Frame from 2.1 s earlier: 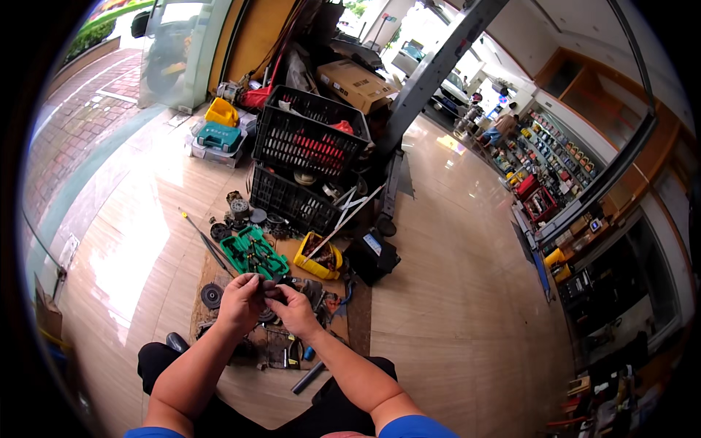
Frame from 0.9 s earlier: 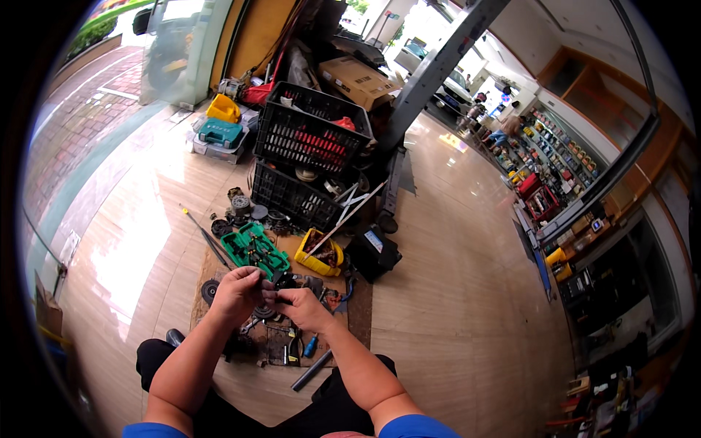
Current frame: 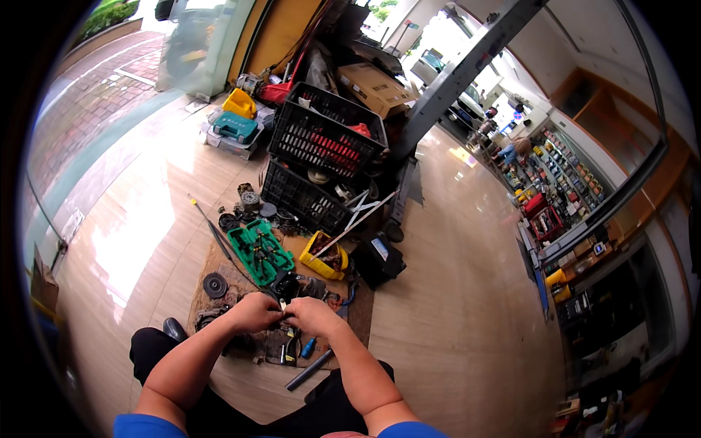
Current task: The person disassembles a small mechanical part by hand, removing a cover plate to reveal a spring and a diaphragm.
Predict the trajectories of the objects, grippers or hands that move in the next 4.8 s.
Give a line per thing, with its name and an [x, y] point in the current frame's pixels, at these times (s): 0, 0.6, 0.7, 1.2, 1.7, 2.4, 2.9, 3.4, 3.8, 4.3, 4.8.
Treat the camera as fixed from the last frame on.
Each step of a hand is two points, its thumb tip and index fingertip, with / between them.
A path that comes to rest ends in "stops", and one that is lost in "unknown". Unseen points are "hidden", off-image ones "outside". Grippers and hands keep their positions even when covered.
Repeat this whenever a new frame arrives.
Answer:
small dark mechanical part: [284, 310] [286, 303] [286, 303] [283, 294] [284, 295] [278, 296] stops
left hand: [281, 317]/[278, 317] [282, 315]/[276, 316] [281, 312]/[275, 315] [276, 289]/[277, 290] [280, 287]/[282, 282] [275, 280]/[280, 277] [270, 274]/[275, 271] [266, 270]/[271, 267] [263, 268]/[267, 266] [262, 262]/[266, 262] [255, 262]/[263, 261]
right hand: [289, 320]/[291, 316] [287, 307]/[291, 305] [287, 307]/[290, 303] [284, 296]/[281, 292] [281, 299]/[280, 295] [279, 300]/[278, 293] [277, 303]/[276, 296] [278, 302]/[278, 297] [277, 303]/[277, 299] [279, 301]/[277, 293] [279, 306]/[278, 303]

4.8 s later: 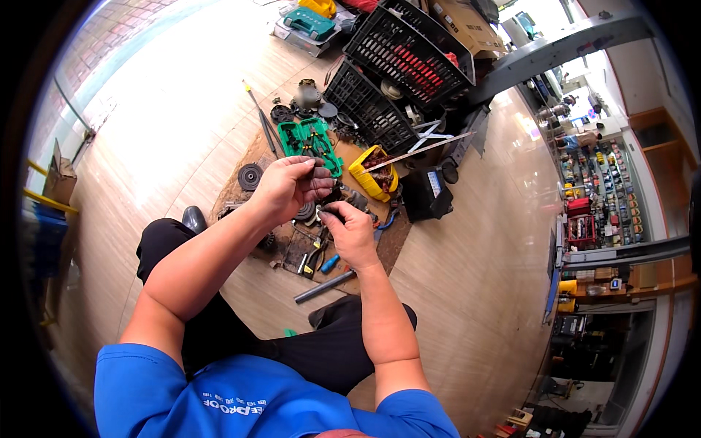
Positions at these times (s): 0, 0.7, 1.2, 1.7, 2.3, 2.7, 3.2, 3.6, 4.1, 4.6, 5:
left hand: [310, 160]/[320, 161] [316, 168]/[327, 170] [321, 180]/[329, 186] [326, 204]/[332, 214] [318, 230]/[318, 230] [316, 211]/[317, 208] [317, 186]/[325, 178] [314, 175]/[319, 164] [315, 173]/[326, 163] [321, 181]/[332, 175] [327, 191]/[340, 186]
right hand: [324, 215]/[323, 212] [322, 219]/[326, 204] [317, 222]/[321, 216] [319, 231]/[322, 229] [324, 217]/[329, 214] [327, 208]/[331, 207] [320, 208]/[321, 201] [315, 208]/[316, 200] [320, 207]/[320, 199] stops

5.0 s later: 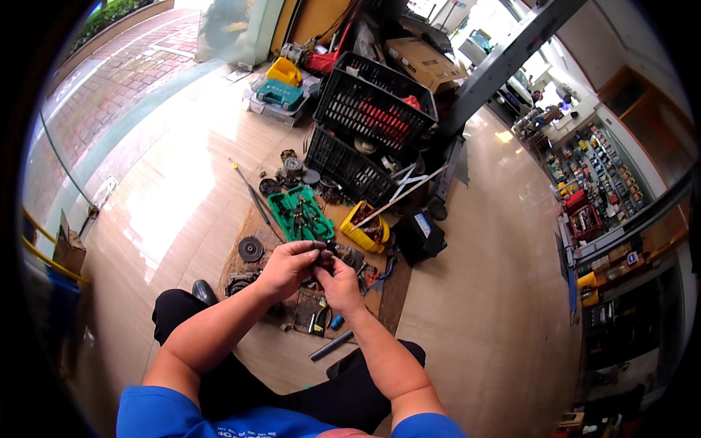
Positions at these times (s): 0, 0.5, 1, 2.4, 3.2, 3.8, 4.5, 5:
left hand: [314, 252]/[324, 246] [308, 242]/[316, 234] [314, 252]/[324, 251] [316, 281]/[313, 280] [323, 262]/[321, 262] [325, 254]/[326, 248] [315, 239]/[323, 235] [316, 241]/[326, 239]
right hand: [313, 267]/[312, 259] [315, 266]/[313, 257] [317, 280]/[315, 275] [324, 273]/[327, 270] [326, 267]/[327, 261] [325, 264]/[321, 261] [317, 268]/[312, 271] [319, 266]/[314, 263]

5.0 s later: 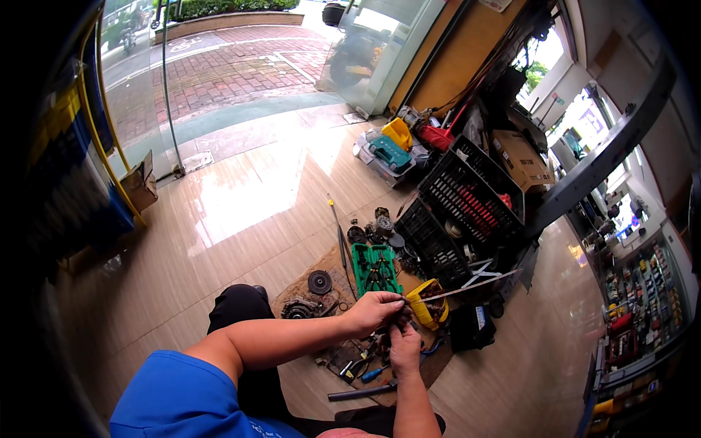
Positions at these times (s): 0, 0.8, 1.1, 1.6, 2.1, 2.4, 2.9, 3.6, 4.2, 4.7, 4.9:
small dark mechanical part: [398, 319] [400, 319] [404, 321] [405, 326] [401, 319] [401, 318] [403, 319] [405, 342] [399, 340] [399, 333] [400, 330]
left hand: [400, 301]/[408, 303] [402, 306]/[410, 307] [405, 310]/[412, 311] [406, 319]/[412, 320] [402, 298]/[409, 300] [400, 299]/[409, 300] [401, 299]/[410, 301] [404, 342]/[404, 348] [393, 348]/[391, 344] [390, 345]/[386, 343] [393, 338]/[388, 338]
right hand: [391, 323]/[387, 319] [396, 322]/[394, 317] [397, 325]/[399, 318] [397, 326]/[400, 315] [396, 323]/[393, 321] [397, 323]/[393, 321] [396, 327]/[395, 321] [400, 345]/[399, 342] [399, 341]/[398, 337] [399, 335]/[400, 333] [401, 331]/[402, 329]

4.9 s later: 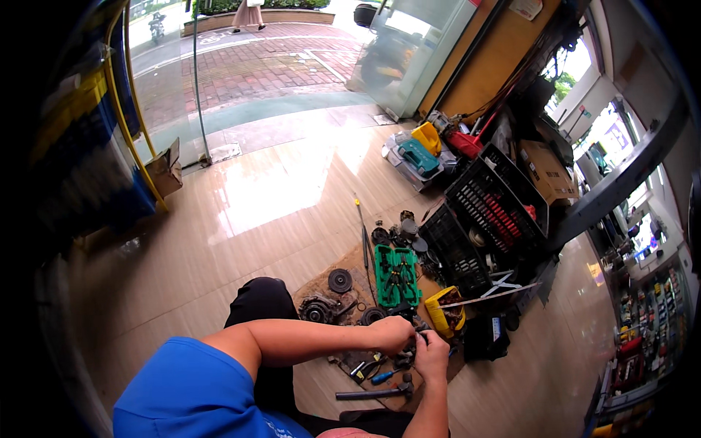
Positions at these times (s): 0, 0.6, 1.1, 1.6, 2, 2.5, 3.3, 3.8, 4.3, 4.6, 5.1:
small dark mechanical part: [417, 334] [424, 333] [422, 330] [418, 327] [420, 327] [422, 330] [421, 331] [425, 334] [422, 327] [423, 331] [425, 347]
left hand: [410, 342]/[405, 341] [423, 327]/[422, 322] [426, 319]/[430, 312] [425, 304]/[430, 302] [424, 303]/[431, 304] [425, 312]/[432, 314] [424, 320]/[431, 323] [425, 326]/[433, 329] [425, 309]/[433, 311] [425, 308]/[434, 310] [423, 349]/[423, 355]
right hand: [419, 336]/[420, 334] [420, 333]/[421, 328] [413, 330]/[410, 328] [413, 331]/[409, 331] [413, 330]/[411, 326] [413, 331]/[417, 322] [411, 333]/[415, 324] [415, 333]/[420, 323] [416, 330]/[414, 327] [414, 335]/[414, 332] [414, 352]/[413, 352]

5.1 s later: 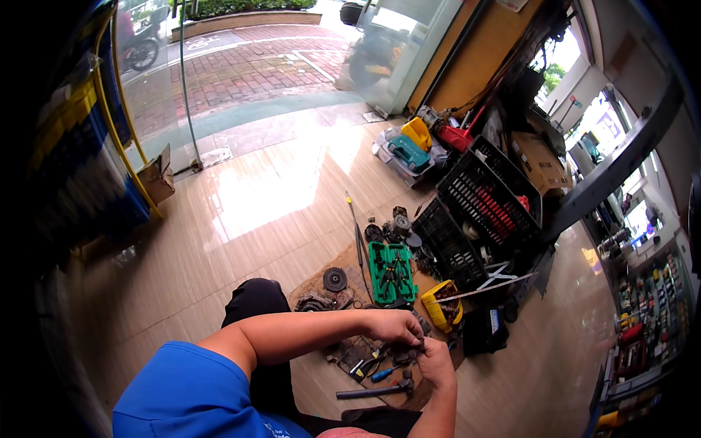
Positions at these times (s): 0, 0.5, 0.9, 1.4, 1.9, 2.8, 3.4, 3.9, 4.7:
small dark mechanical part: [422, 342] [416, 339] [414, 332] [416, 330] [411, 329] [417, 329] stops
left hand: [419, 344]/[420, 350] [404, 351]/[405, 347] [404, 343]/[400, 340] [419, 322]/[419, 316] [420, 312]/[423, 307] [424, 318]/[430, 315] [425, 321]/[432, 319] [424, 326]/[432, 327] [422, 321]/[427, 322]
right hand: [411, 348]/[410, 347] [416, 342]/[417, 339] [414, 335]/[417, 335] [411, 333]/[409, 332] [404, 331]/[403, 332] [407, 327]/[407, 326] [410, 328]/[410, 323] [409, 330]/[416, 320] [407, 330]/[410, 320]

